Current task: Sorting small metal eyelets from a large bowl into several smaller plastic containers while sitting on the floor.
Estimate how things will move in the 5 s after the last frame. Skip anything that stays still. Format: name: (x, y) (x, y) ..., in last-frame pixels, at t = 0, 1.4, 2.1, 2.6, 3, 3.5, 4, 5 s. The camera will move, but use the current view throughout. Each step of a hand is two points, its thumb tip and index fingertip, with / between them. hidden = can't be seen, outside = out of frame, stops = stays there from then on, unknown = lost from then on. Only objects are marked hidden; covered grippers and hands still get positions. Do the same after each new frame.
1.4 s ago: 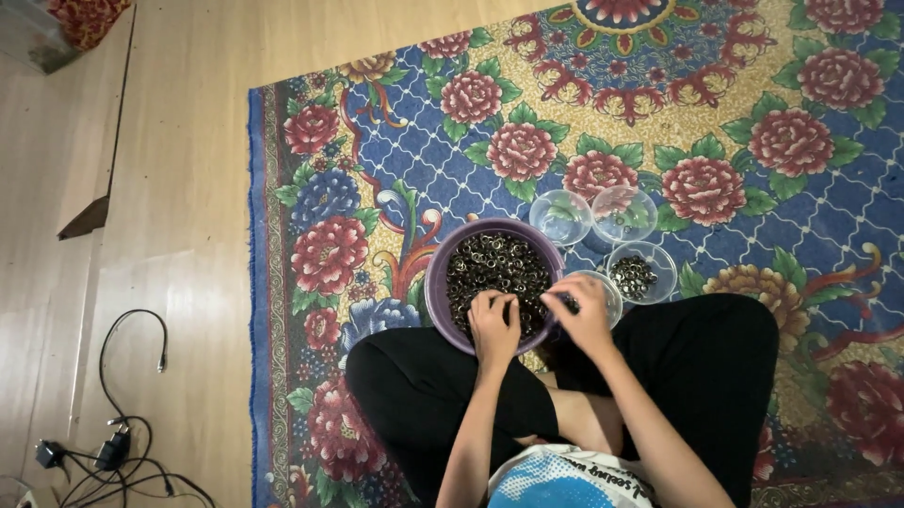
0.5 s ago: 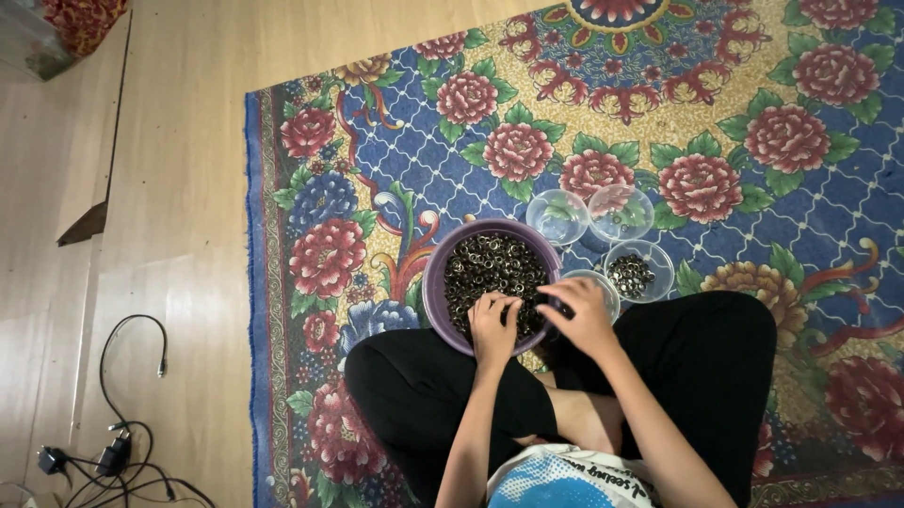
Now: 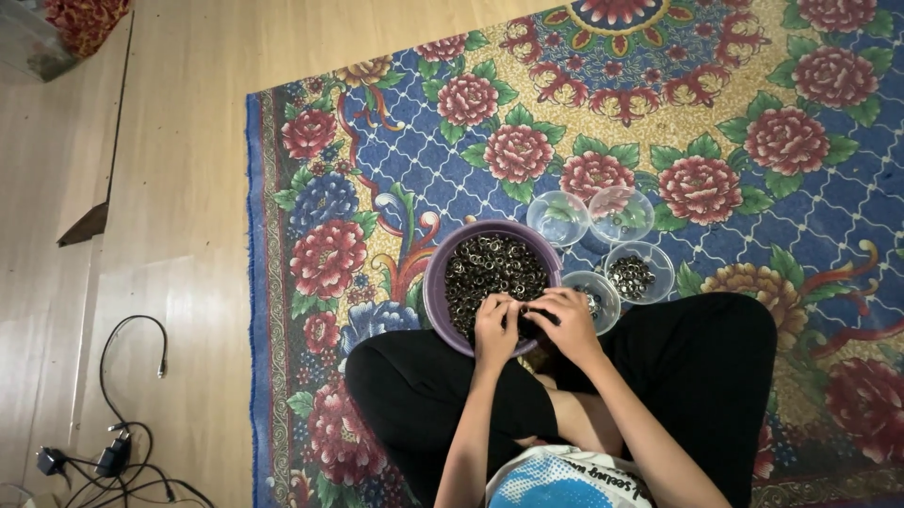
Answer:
small metal eyelet: hidden hidden (522, 301) (615, 272) hidden hidden hidden hidden
small metal eyelet: hidden hidden hidden hidden hidden (519, 305) (618, 266) hidden
left hand: (518, 303)/(523, 313) (507, 308)/(504, 309) (517, 302)/(511, 303) (509, 308)/(502, 307) (522, 302)/(513, 305) stops
right hand: (527, 313)/(526, 307) (552, 292)/(547, 283) (528, 308)/(526, 302) (615, 273)/(620, 277) (562, 285)/(571, 274) (523, 309)/(526, 305) (620, 268)/(629, 271) (532, 322)/(531, 309)

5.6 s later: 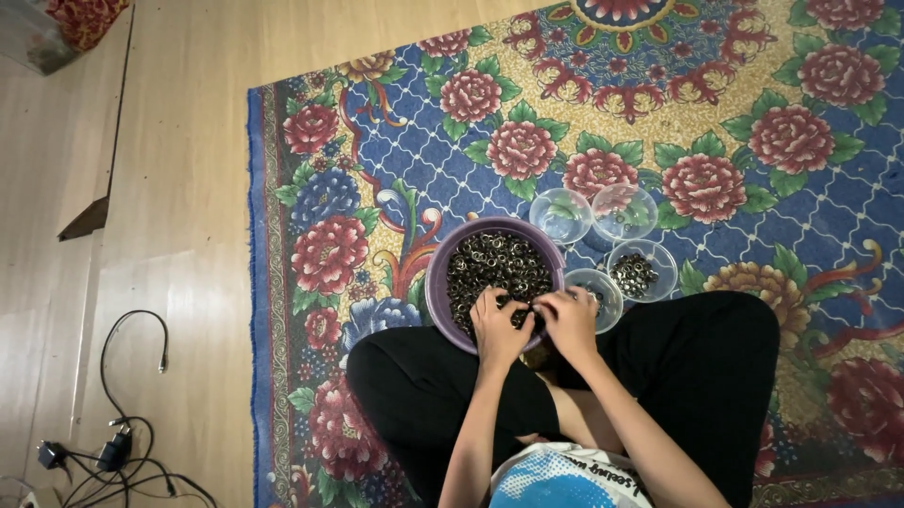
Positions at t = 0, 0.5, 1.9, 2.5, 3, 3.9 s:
small metal eyelet: hidden (536, 298) (530, 303) (620, 268) hidden hidden
left hand: (530, 317)/(525, 313) (535, 309)/(528, 306) (530, 309)/(529, 310) (523, 310)/(518, 310) (527, 303)/(520, 308) (512, 305)/(502, 295)
right hand: (537, 308)/(538, 305) (536, 300)/(537, 295) (536, 305)/(532, 302) (616, 273)/(631, 255) (538, 317)/(532, 302) (648, 269)/(633, 275)

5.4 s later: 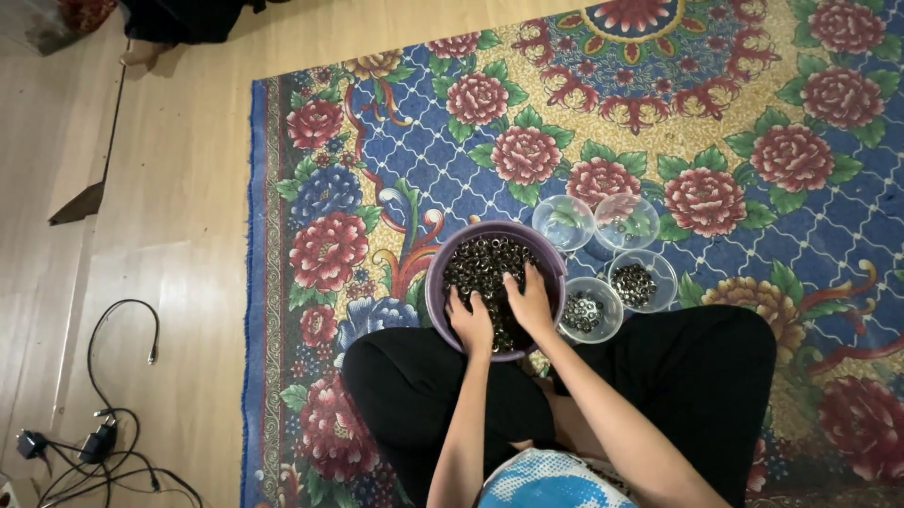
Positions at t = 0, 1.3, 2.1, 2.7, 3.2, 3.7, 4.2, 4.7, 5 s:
left hand: (477, 293)/(456, 286) (496, 282)/(494, 273) (507, 307)/(499, 308) (500, 300)/(495, 304) (504, 301)/(498, 307) (512, 311)/(502, 309) (507, 309)/(500, 307) (498, 302)/(501, 292) (501, 302)/(508, 296)
right hand: (504, 273)/(525, 264) (507, 276)/(495, 260) (514, 307)/(515, 300) (517, 305)/(516, 302) (507, 306)/(508, 301) (549, 278)/(552, 273) (604, 281)/(616, 270) (504, 312)/(500, 295) (509, 308)/(508, 299)

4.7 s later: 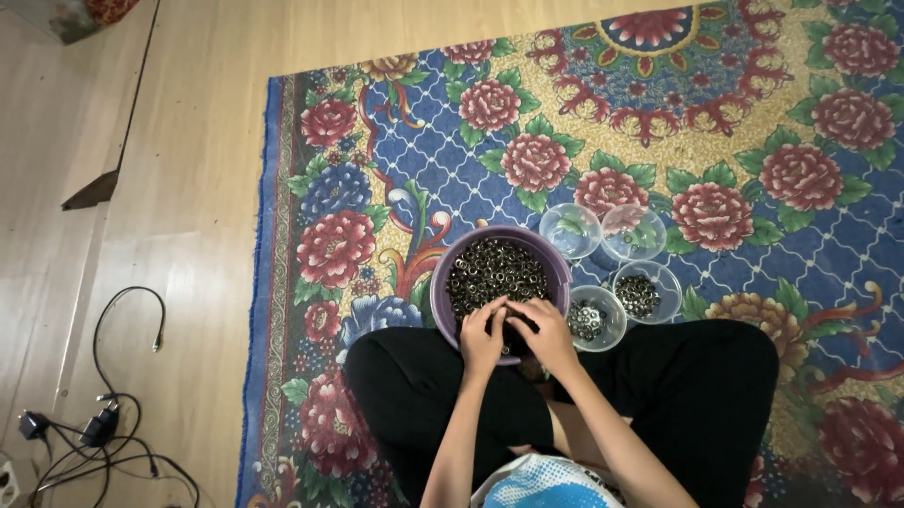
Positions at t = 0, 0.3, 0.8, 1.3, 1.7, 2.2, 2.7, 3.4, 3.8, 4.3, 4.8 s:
small metal eyelet: (506, 301) (512, 306) (608, 288) (626, 286) hidden hidden hidden hidden hidden hidden hidden
left hand: (504, 310)/(507, 300) (507, 310)/(514, 305) (522, 325)/(516, 321) (526, 318)/(519, 317) (532, 314)/(529, 317) (515, 316)/(511, 307) (507, 320)/(502, 313) (514, 321)/(512, 313) (517, 319)/(521, 312) (539, 330)/(531, 309) (528, 319)/(527, 317)
right hand: (509, 320)/(506, 304) (515, 317)/(514, 307) (606, 290)/(609, 287) (628, 288)/(633, 290) (580, 299)/(580, 293) (598, 294)/(599, 289) (591, 299)/(595, 283) (516, 332)/(517, 314) (523, 323)/(520, 315) (548, 309)/(536, 320) (532, 320)/(525, 322)

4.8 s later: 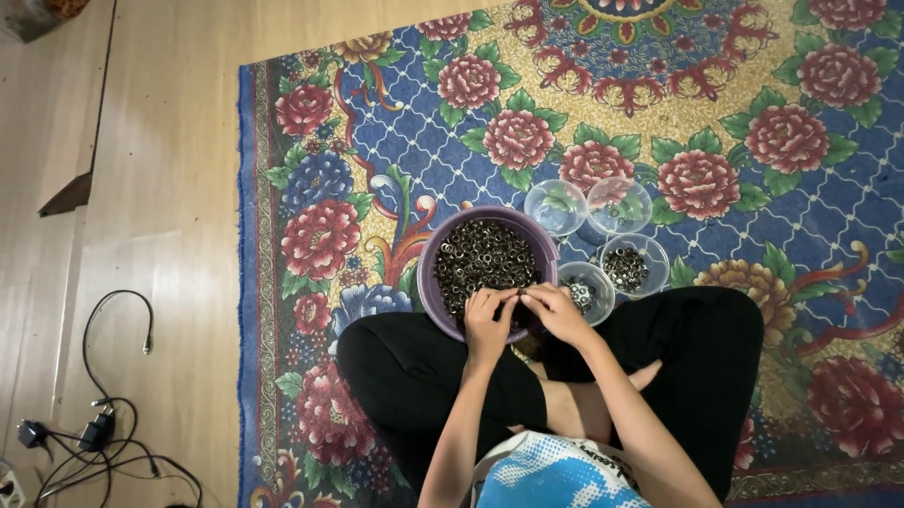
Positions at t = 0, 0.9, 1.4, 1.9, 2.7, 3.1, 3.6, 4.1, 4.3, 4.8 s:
small metal eyelet: hidden hidden (505, 287) (543, 270) hidden hidden hidden hidden hidden hidden
small metal eyelet: hidden hidden hidden hidden (516, 287) (539, 272) hidden hidden hidden hidden
left hand: (519, 297)/(518, 295) (507, 288)/(504, 290) (499, 289)/(504, 288) (520, 294)/(515, 294) (515, 299)/(516, 296) (518, 298)/(513, 290) (513, 297)/(509, 300) (500, 290)/(500, 296) (500, 291)/(500, 297) (500, 290)/(502, 287)
right hand: (524, 298)/(517, 301) (548, 276)/(547, 263) (509, 297)/(508, 288) (542, 274)/(544, 268) (518, 295)/(515, 282) (539, 279)/(539, 267) (632, 259)/(653, 244) (504, 294)/(505, 273) (504, 297)/(501, 286) (510, 293)/(508, 283)

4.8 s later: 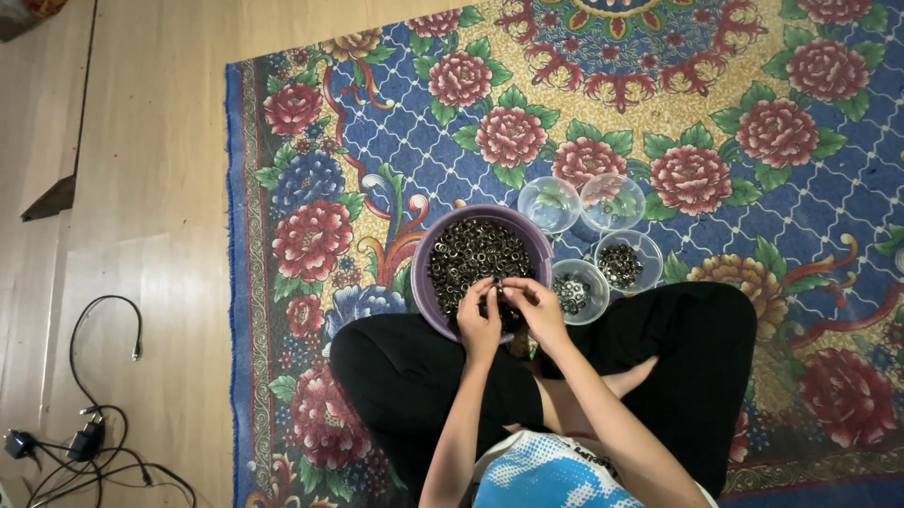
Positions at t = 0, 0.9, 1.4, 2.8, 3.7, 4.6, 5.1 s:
small metal eyelet: (499, 284) (505, 286) (569, 260) hidden hidden hidden hidden
left hand: (493, 288)/(495, 284) (503, 290)/(505, 288) (498, 291)/(495, 288) (505, 290)/(507, 280) stops
right hand: (503, 291)/(501, 280) (512, 294)/(507, 285) (569, 258)/(572, 256) (541, 271)/(539, 263) (522, 304)/(516, 289) (560, 265)/(556, 280) (605, 263)/(605, 252)

